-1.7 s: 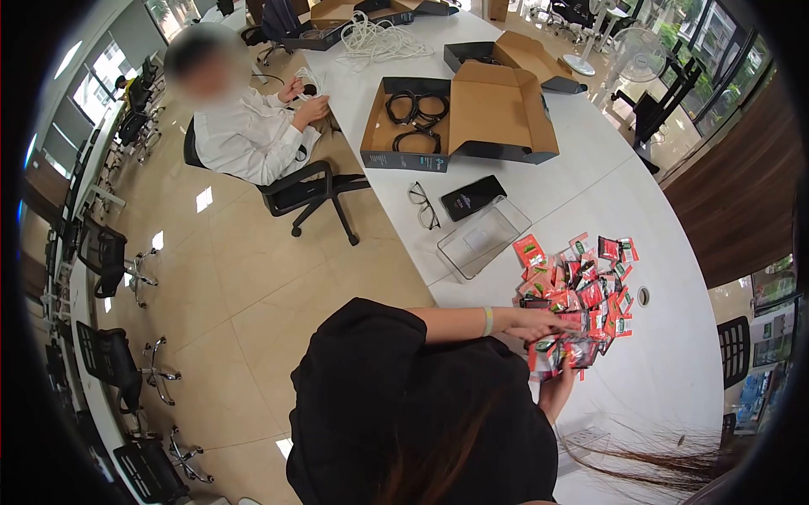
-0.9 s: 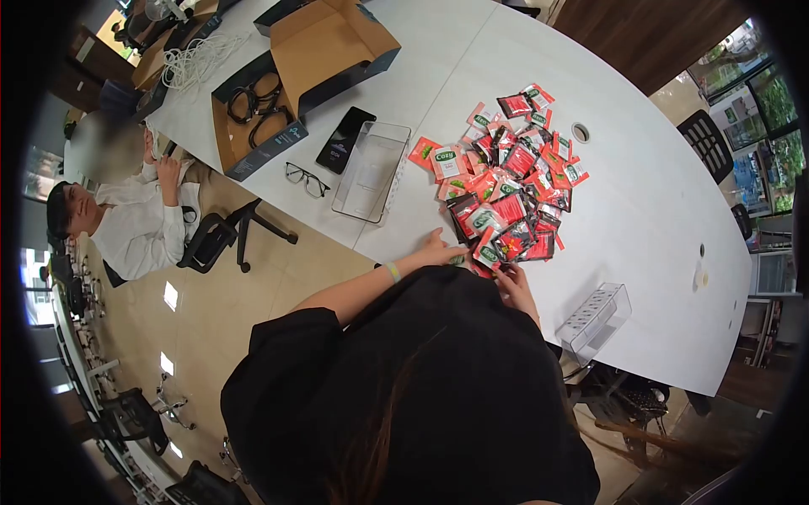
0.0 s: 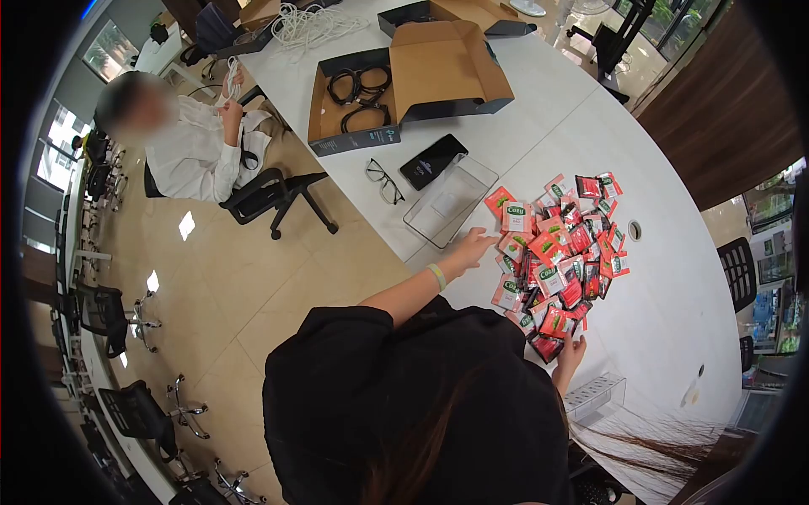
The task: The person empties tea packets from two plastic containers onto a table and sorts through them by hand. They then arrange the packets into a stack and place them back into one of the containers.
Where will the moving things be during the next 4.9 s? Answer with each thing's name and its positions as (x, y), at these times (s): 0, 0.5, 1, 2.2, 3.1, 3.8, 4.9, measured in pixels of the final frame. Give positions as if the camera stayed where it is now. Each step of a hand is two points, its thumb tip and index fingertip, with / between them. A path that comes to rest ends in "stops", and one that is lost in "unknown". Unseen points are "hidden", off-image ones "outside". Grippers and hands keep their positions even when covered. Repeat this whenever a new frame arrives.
left hand: (500, 240)/(489, 232) (538, 290)/(523, 281) (541, 238)/(534, 223) (577, 231)/(576, 245) (510, 295)/(492, 257) (512, 273)/(507, 246) (509, 311)/(509, 277)
right hand: (568, 331)/(583, 334) (533, 306)/(543, 298) (601, 301)/(601, 298) (582, 272)/(587, 263) (550, 342)/(553, 332) (555, 358)/(578, 346) (546, 331)/(563, 335)

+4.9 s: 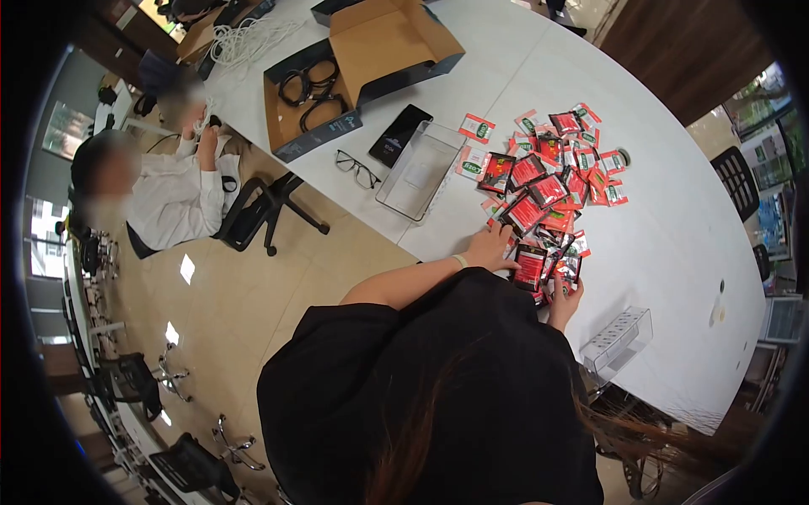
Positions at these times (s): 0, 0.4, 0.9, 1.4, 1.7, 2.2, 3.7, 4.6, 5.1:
pile of red and black tea packets: (549, 199) (544, 193) (545, 182) stops
left hand: (515, 267)/(505, 232) (498, 244)/(487, 219) (543, 260)/(520, 237) (543, 225)/(534, 213) (501, 245)/(482, 234) (536, 233)/(522, 223) (532, 242)/(499, 216) (541, 222)/(537, 210) (527, 191)/(525, 179)
right hand: (557, 278)/(575, 278) (531, 280)/(584, 272) (531, 265)/(551, 251) (569, 259)/(574, 247) (550, 288)/(555, 286) (546, 268)/(543, 263) (547, 260)/(562, 252) (571, 243)/(567, 238) (609, 219)/(605, 204)

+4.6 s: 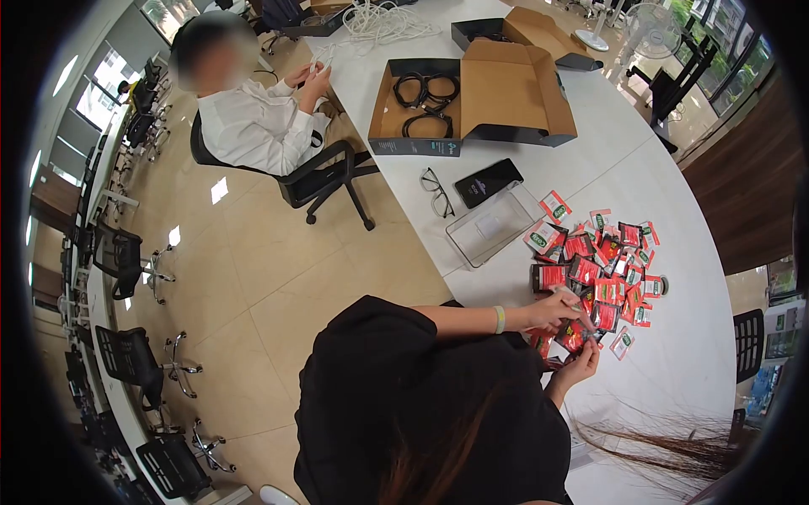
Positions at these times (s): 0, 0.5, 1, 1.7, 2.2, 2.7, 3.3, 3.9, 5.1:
left hand: (577, 315)/(576, 302) (577, 283)/(579, 271) (570, 259)/(559, 226) (584, 244)/(589, 266) (551, 249)/(537, 239) (590, 278)/(595, 287) (530, 279)/(524, 276) (514, 312)/(532, 289) (590, 226)/(577, 197)
right hand: (590, 343)/(588, 337) (631, 336)/(633, 321) (599, 318)/(610, 323) (603, 306)/(627, 295) (600, 334)/(611, 336) (592, 320)/(607, 322) (577, 377)/(586, 372) (525, 344)/(563, 332) (637, 295)/(654, 301)

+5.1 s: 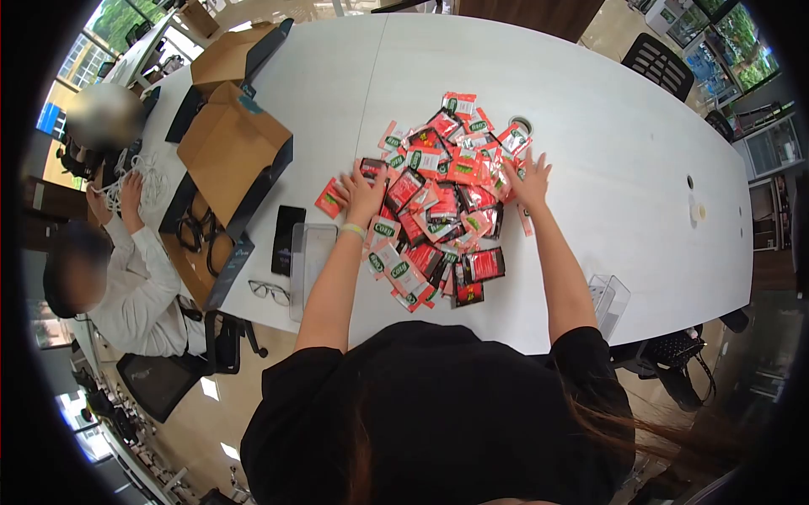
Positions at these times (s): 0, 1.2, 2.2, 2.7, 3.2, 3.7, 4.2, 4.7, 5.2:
pile of red and black tea packets: (442, 202) (446, 224) (441, 218) (437, 228) (439, 217) (434, 202) (441, 217) (446, 219) (445, 223)
left hand: (389, 177)/(355, 165) (394, 257)/(370, 233) (393, 207)/(423, 209) (373, 203)/(399, 200) (367, 176)/(346, 168) (400, 177)/(375, 167) (387, 168)/(385, 172) (413, 133)/(392, 124) (412, 159)/(406, 167)
right hand: (500, 170)/(525, 152) (493, 283)/(512, 255) (454, 227)/(466, 208) (498, 225)/(501, 200) (509, 212)/(517, 199) (471, 118)/(478, 102) (446, 147)/(447, 146) (489, 149)/(501, 137) (465, 189)/(475, 175)

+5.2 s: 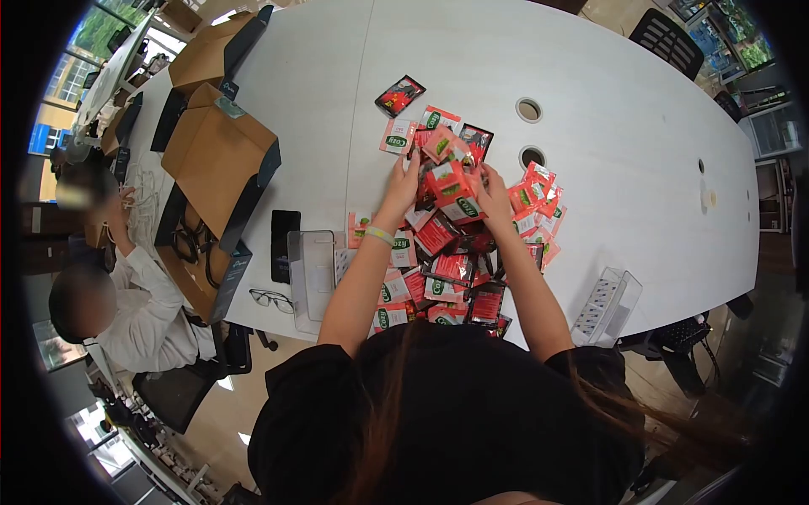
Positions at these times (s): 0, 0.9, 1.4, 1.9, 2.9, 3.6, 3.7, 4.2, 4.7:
left hand: (412, 153)/(406, 159) (332, 356)/(346, 366) (411, 388)/(412, 393) (419, 395)/(420, 400) (413, 399)/(415, 404) (409, 402)/(411, 407) (408, 404)/(410, 409) (408, 406)/(410, 411) (402, 407)/(404, 413)
right hand: (472, 183)/(482, 166) (545, 279)/(556, 261) (529, 325)/(548, 307) stops

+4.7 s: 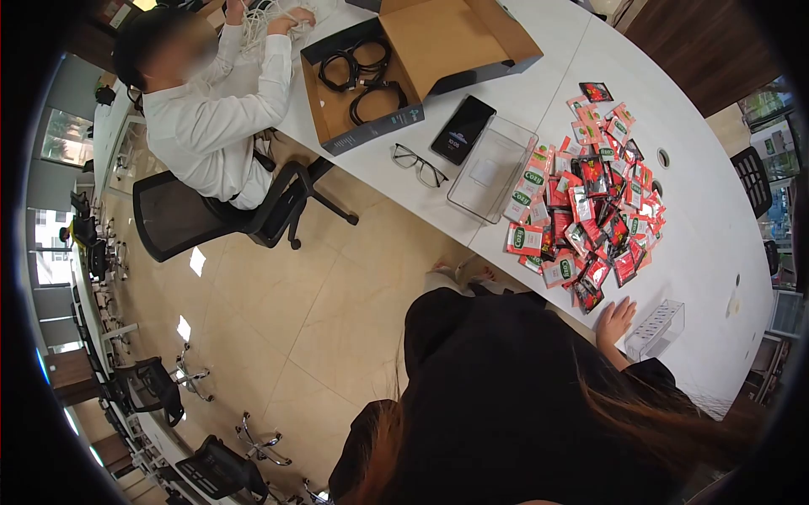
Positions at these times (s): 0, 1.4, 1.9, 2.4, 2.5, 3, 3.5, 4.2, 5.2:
left hand: (427, 358)/(423, 366) (433, 369)/(427, 368) (497, 316)/(499, 307) (516, 278)/(529, 272) (516, 277)/(528, 272) (516, 276)/(528, 273) (515, 274)/(528, 273) (514, 265)/(529, 259) (515, 252)/(528, 243)
right hand: (608, 304)/(626, 295) (605, 310)/(623, 303) (591, 321)/(608, 308) (593, 317)/(604, 309) (592, 319)/(604, 309) (593, 321)/(602, 314) (593, 327)/(597, 318) (598, 323)/(604, 309) (598, 322)/(606, 311)

